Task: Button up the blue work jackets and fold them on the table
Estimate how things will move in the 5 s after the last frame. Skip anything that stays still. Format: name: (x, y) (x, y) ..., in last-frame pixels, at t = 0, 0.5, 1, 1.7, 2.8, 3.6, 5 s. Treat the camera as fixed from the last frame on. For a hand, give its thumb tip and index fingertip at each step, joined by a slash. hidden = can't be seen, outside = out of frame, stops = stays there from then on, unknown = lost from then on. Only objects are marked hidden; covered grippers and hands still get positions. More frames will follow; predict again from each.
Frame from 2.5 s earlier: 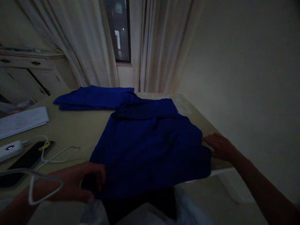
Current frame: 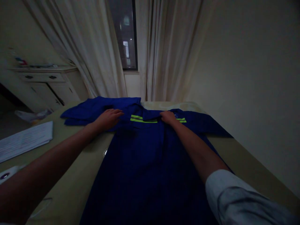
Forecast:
left hand: (119, 118)/(124, 115) (167, 141)/(175, 138) (160, 132)/(157, 124) (161, 132)/(157, 124) (159, 132)/(157, 123) stops
right hand: (162, 116)/(160, 112) (167, 126)/(163, 119) (157, 121)/(156, 117) (159, 120)/(156, 118) (156, 122)/(155, 120) stops

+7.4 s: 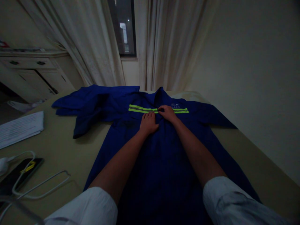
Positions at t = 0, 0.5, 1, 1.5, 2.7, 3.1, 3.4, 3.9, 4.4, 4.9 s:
blue work jacket with reflective stripes: (160, 146) (160, 146) (161, 146) (160, 145) (158, 143) (160, 151) (159, 156) (159, 156) (160, 156) (160, 160)
left hand: (158, 122)/(155, 113) (158, 122)/(155, 113) (160, 122)/(158, 114) (159, 122)/(161, 116) (163, 117)/(161, 110) (170, 133)/(164, 123) (183, 183)/(182, 171) outside outside outside
right hand: (159, 112)/(157, 110) (159, 111)/(158, 109) (158, 109)/(159, 109) (159, 111)/(160, 112) outside outside outside outside outside outside

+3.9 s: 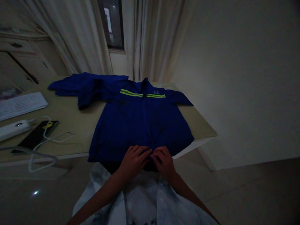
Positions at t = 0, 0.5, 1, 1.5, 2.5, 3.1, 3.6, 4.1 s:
left hand: (147, 157)/(152, 151) (147, 157)/(151, 152) (146, 151)/(150, 146) (149, 156)/(150, 155) (149, 156)/(152, 154) (146, 154)/(150, 153) (145, 152)/(148, 152) (138, 95)/(141, 93)
right hand: (152, 155)/(151, 156) (152, 154)/(151, 154) (152, 157)/(151, 159) (156, 154)/(153, 153) (156, 154)/(151, 153) (155, 155)/(150, 153) (155, 158)/(153, 160) (152, 97)/(152, 96)

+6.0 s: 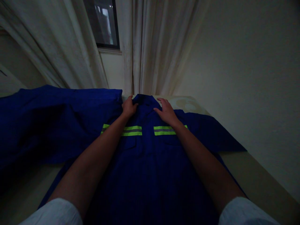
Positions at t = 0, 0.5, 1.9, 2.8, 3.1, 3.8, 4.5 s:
blue work jacket with reflective stripes: (148, 159) (148, 160) (148, 159) (147, 160) (147, 161) (147, 165) outside
left hand: (137, 104)/(134, 96) (135, 109)/(136, 106) (148, 108)/(146, 99) (132, 95)/(132, 93) (144, 111)/(140, 105) (135, 123)/(130, 112) outside/(120, 213)
right hand: (154, 109)/(153, 101) (165, 117)/(161, 113) (159, 107)/(159, 102) (142, 130)/(144, 112) (151, 114)/(155, 106) (159, 110)/(169, 103) outside/(157, 190)

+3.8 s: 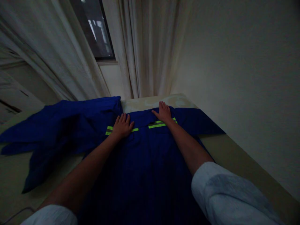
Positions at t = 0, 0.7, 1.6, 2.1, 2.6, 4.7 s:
blue work jacket with reflective stripes: (145, 153) (149, 188) (149, 208) outside outside outside
left hand: (133, 121)/(128, 114) (131, 208)/(125, 178) outside outside outside outside
right hand: (152, 109)/(160, 102) (149, 193)/(148, 162) outside outside outside outside

